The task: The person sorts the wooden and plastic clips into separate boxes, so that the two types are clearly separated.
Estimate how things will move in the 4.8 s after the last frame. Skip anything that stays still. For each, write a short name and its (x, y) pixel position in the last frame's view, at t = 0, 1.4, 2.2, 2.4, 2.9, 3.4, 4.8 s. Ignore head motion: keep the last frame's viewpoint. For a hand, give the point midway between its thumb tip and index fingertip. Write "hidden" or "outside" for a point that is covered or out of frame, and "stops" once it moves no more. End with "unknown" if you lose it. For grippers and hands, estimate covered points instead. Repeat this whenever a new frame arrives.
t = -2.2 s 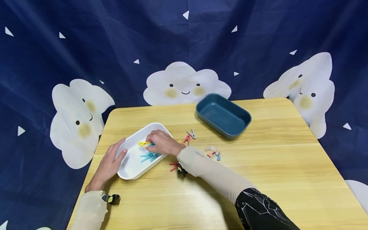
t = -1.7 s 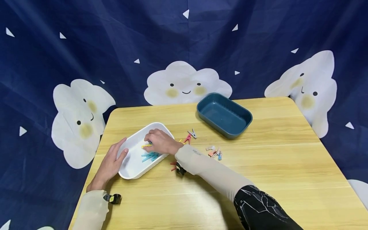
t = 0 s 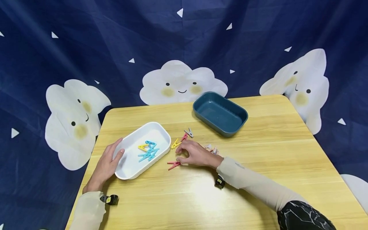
red plastic clip: (174, 165) (174, 163) (162, 145) (157, 141) (143, 144) (138, 150) (133, 156)
right hand: (175, 157) (177, 163) (166, 145) (161, 142) (147, 145) (141, 150) (143, 150)

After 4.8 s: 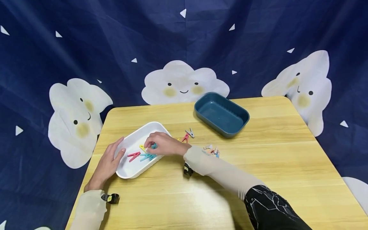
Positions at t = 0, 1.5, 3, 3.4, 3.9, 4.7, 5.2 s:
gray plastic clip: (190, 134) (189, 133) (190, 132) (186, 129) (169, 128) (148, 130) (153, 135)
right hand: (145, 150) (188, 137) (192, 135) (188, 132) (171, 131) (150, 132) (148, 134)

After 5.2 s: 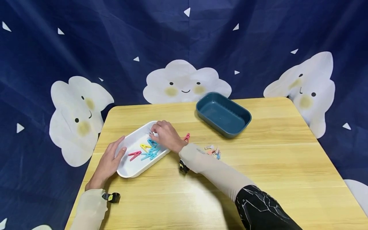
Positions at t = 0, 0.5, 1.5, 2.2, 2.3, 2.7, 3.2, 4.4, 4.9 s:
red plastic clip: (187, 137) (187, 137) (187, 137) (187, 137) (187, 137) (188, 138) (187, 139) (184, 129) (167, 134)
right hand: (150, 134) (149, 134) (169, 129) (183, 132) (184, 133) (186, 135) (189, 138) (187, 130) (171, 134)

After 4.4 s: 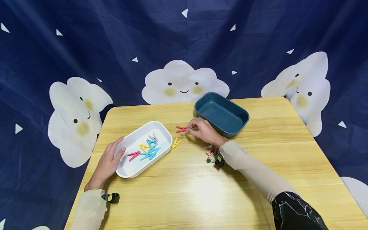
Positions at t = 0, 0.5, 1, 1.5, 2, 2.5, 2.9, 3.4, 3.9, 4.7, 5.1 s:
red plastic clip: (183, 129) (166, 133) (148, 144) (138, 152) (137, 158) (143, 161) stops
right hand: (186, 130) (170, 134) (152, 143) (142, 152) (138, 156) (139, 156) (144, 152) (157, 143) (170, 136) (177, 139) (179, 141)

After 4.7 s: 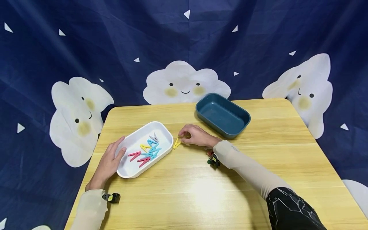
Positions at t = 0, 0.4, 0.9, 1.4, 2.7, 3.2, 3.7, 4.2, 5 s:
yellow plastic clip: (177, 144) (177, 143) (178, 143) (180, 140) (159, 133) (146, 142) (140, 147) (142, 153) (144, 151)
right hand: (178, 139) (180, 142) (180, 143) (183, 140) (162, 134) (150, 141) (143, 146) (142, 149) (149, 146)

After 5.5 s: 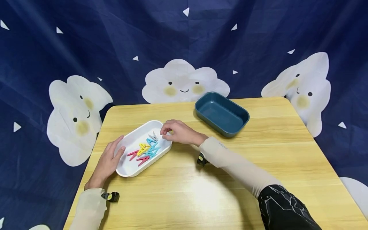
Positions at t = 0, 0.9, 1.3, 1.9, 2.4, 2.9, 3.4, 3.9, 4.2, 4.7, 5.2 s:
left hand: (121, 141) (121, 141) (122, 141) (129, 138) (147, 136) (174, 136) (192, 144) (203, 152) (209, 158) (209, 162) (209, 162)
right hand: (161, 137) (180, 130) (190, 129) (207, 123) (223, 116) (234, 110) (239, 109) (239, 110) (239, 112) stops

